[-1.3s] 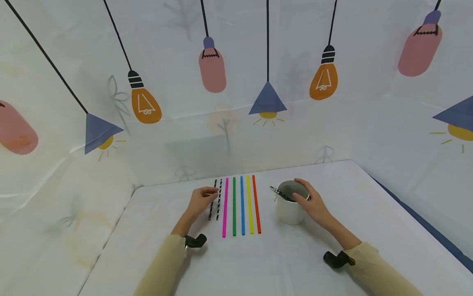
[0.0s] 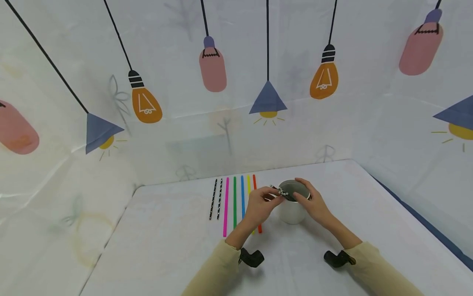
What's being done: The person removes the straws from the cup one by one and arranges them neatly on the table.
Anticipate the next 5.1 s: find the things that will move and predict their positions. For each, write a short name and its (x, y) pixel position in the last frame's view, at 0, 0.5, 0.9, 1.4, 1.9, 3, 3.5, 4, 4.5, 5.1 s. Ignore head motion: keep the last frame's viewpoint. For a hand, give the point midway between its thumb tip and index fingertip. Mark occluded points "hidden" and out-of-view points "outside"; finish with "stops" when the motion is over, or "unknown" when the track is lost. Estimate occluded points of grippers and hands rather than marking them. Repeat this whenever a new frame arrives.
black straw with fine white pattern: (284, 194) (277, 190) (262, 184) (234, 176) (218, 183) (201, 193) (202, 197) (202, 201) stops
left hand: (284, 198) (270, 188) (246, 175) (226, 164) (213, 164) (204, 179) (203, 184) (205, 191) (207, 190) (209, 192)

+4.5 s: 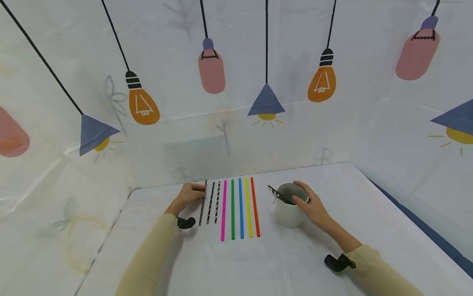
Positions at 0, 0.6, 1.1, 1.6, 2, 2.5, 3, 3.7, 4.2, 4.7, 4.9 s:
left hand: (204, 193) (207, 194) (207, 195) (206, 194) (204, 191) (222, 184) (250, 190) (279, 197) (276, 195) (272, 187) (267, 182)

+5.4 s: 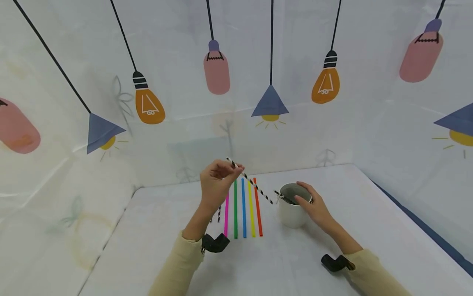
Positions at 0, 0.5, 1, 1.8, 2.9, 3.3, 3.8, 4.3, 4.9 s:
black and white striped straw: (250, 181) (225, 183) (207, 187) (196, 194) (200, 199) (200, 201) stops
left hand: (239, 173) (215, 165) (203, 172) (196, 179) (204, 188) (203, 191) stops

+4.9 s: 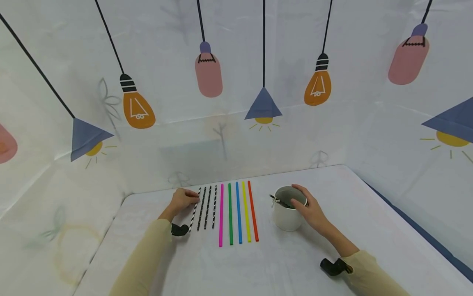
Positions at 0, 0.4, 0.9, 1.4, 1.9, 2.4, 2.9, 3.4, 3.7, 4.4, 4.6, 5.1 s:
black straw with small white dots: hidden hidden hidden hidden hidden hidden hidden (285, 204) (285, 203) (269, 195) (247, 190) (204, 198)
left hand: (197, 200) (198, 200) (197, 200) (196, 200) (203, 196) (233, 197) (271, 204) (285, 205) (286, 205) (254, 190) (233, 182) (194, 180)

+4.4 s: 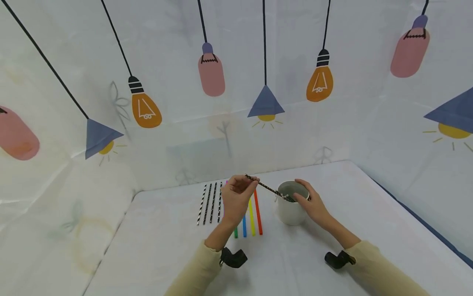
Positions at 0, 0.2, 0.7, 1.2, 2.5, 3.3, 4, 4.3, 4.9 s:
black straw with small white dots: (269, 188) (250, 183) (224, 188) (188, 195) (191, 199) (195, 200) stops
left hand: (255, 184) (234, 176) (198, 175) (179, 180) (189, 189) (197, 191) stops

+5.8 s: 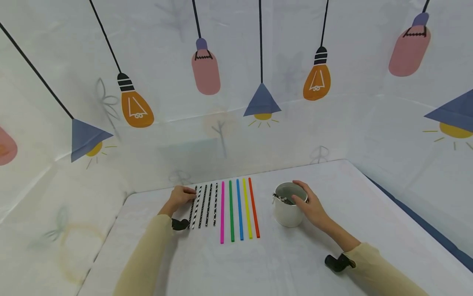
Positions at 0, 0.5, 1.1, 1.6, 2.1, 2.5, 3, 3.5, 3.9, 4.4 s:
black straw with white marks: hidden hidden hidden hidden hidden (285, 200) (284, 201) (280, 199) (249, 188) (219, 205)
left hand: (194, 196) (194, 196) (195, 190) (227, 192) (266, 206) (283, 204) (285, 203) (272, 196) (236, 179) (205, 179)

